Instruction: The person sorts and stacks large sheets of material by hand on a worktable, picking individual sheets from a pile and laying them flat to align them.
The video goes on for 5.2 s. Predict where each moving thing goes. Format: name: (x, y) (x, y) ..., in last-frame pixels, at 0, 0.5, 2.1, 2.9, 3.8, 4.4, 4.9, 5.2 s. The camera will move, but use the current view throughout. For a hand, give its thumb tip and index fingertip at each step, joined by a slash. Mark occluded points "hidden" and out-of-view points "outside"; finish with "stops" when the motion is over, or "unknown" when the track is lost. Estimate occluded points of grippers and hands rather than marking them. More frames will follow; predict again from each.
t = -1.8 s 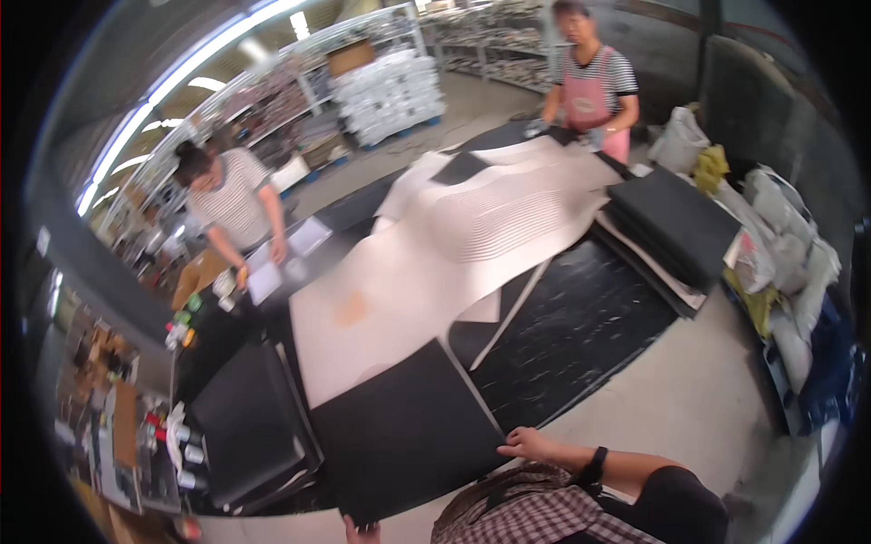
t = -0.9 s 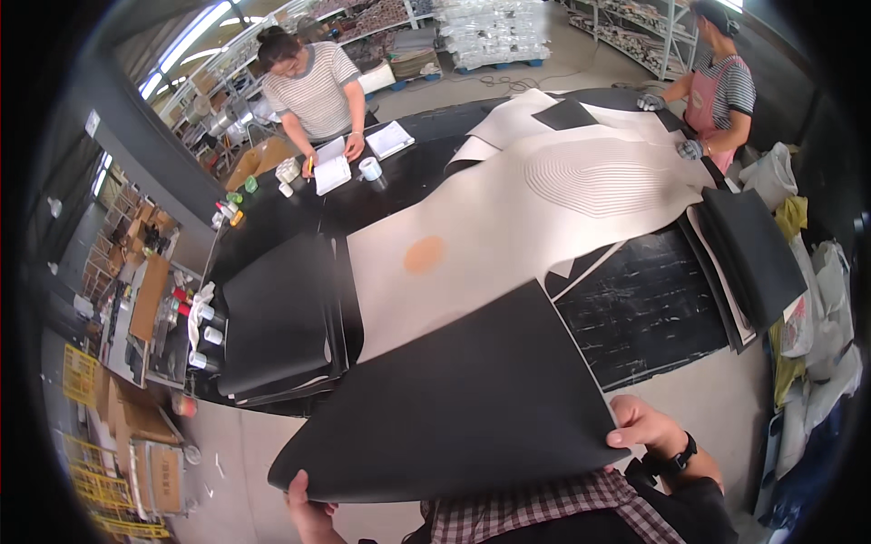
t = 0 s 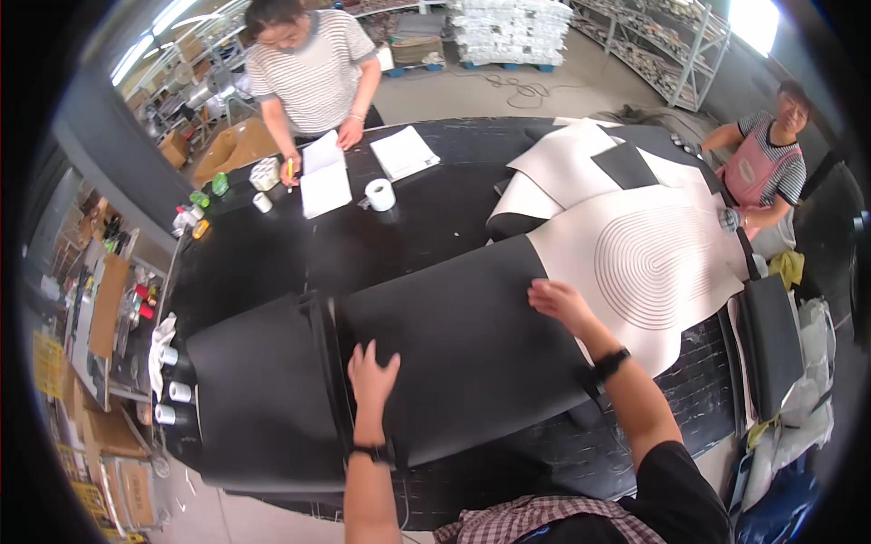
black-backed cream mat with arch pattern: (510, 326) (528, 306) (601, 357) (554, 361) (595, 362) (573, 347) (544, 349) (556, 385)
left hand: (389, 358)/(360, 340) (388, 430)/(362, 438) (406, 458)/(411, 445) (408, 459)/(424, 454) (491, 455)/(506, 457) (560, 450)/(556, 444) (433, 491)/(436, 467) (430, 480)/(432, 451)
right hand: (546, 279)/(531, 284) (680, 355)/(680, 347) (749, 339)/(746, 333) (676, 406)/(669, 389) (751, 354)/(750, 342) (677, 399)/(668, 378) (706, 330)/(701, 317) (678, 329)/(667, 303)

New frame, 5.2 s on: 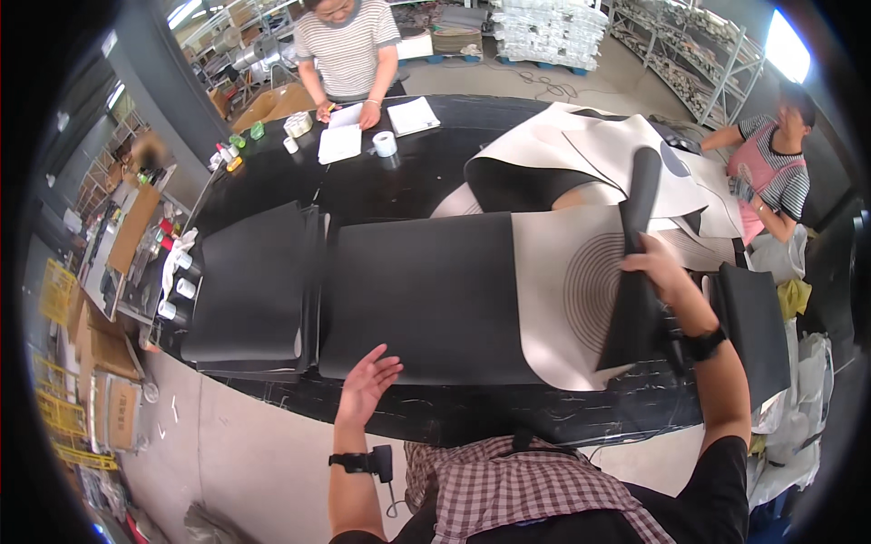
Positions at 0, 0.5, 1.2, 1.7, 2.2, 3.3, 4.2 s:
black-backed cream mat with arch pattern: (497, 296) (434, 299) (442, 296) (442, 307) (446, 307) (442, 308) (460, 310)
left hand: (368, 361)/(381, 344) (347, 325)/(339, 326) (383, 262)/(364, 262) (353, 309)/(342, 319) (362, 280)/(353, 286) (359, 303)/(355, 311) (375, 310)/(368, 310)
right hand: (622, 262)/(615, 240) (346, 345)/(345, 328) (562, 337)/(555, 335) (548, 340)/(544, 335) (537, 324)/(554, 309) (528, 307)/(526, 306) (549, 315)/(546, 314)

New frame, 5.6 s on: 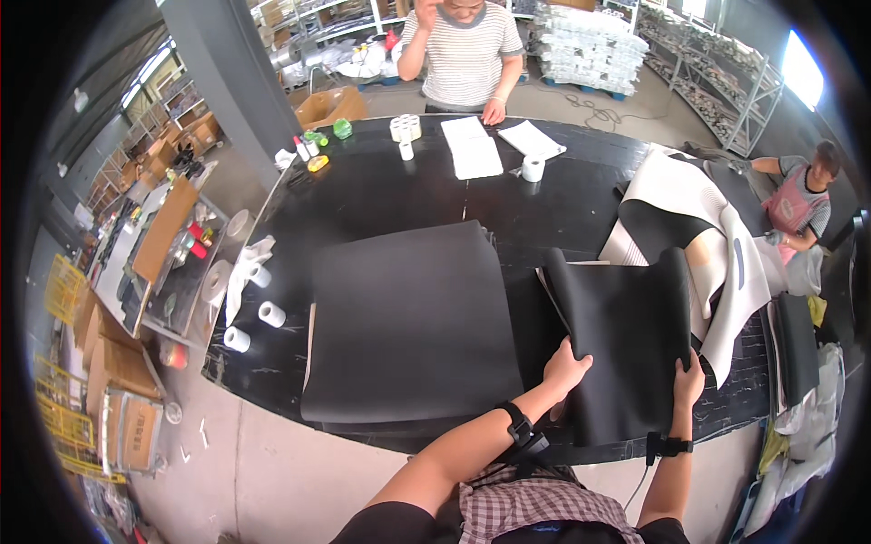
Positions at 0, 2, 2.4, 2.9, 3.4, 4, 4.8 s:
black-backed cream mat with arch pattern: (623, 347) (429, 297) stops
cream mat with blue circle: (738, 272) (738, 272) (738, 272) (738, 272) (738, 272) (738, 272) (760, 282)
cream mat with thin stripes: (622, 246) (622, 246) (622, 246) (645, 279) (668, 272) (690, 285) (690, 285)
left hand: (590, 351)/(575, 335) (307, 347)/(301, 309) (446, 397)/(449, 358) (627, 371)/(626, 368) (660, 320)/(657, 325) (664, 340)/(659, 344) (660, 337)/(652, 339)
right hand: (682, 357)/(694, 344) (612, 395)/(609, 389) (665, 349)/(671, 339) (660, 321)/(664, 307) (697, 310)/(696, 312) (693, 333)/(705, 305) (755, 332)/(744, 331)

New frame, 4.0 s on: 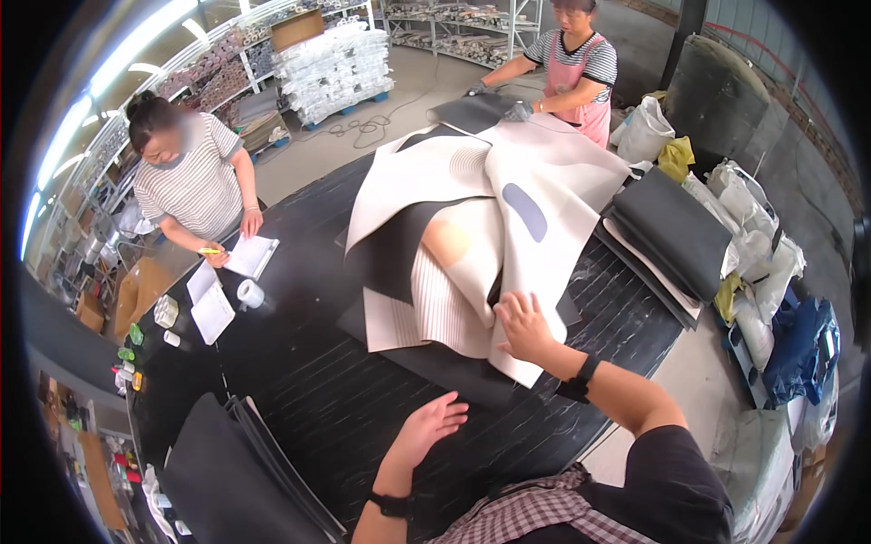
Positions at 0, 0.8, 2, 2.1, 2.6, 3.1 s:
cream mat with blue circle: (544, 224) (557, 224) (573, 201) (563, 197) (555, 159) (494, 246)
left hand: (442, 401)/(454, 394) (463, 373)/(462, 373) (347, 281)/(344, 287) (344, 276)/(342, 283) (378, 269)/(401, 289) (363, 324)/(394, 305)
right hand: (502, 343)/(497, 304) (588, 287)/(572, 295) (653, 298)/(643, 291) (623, 323)/(608, 320) (617, 139)/(577, 151) (560, 386)/(542, 376)

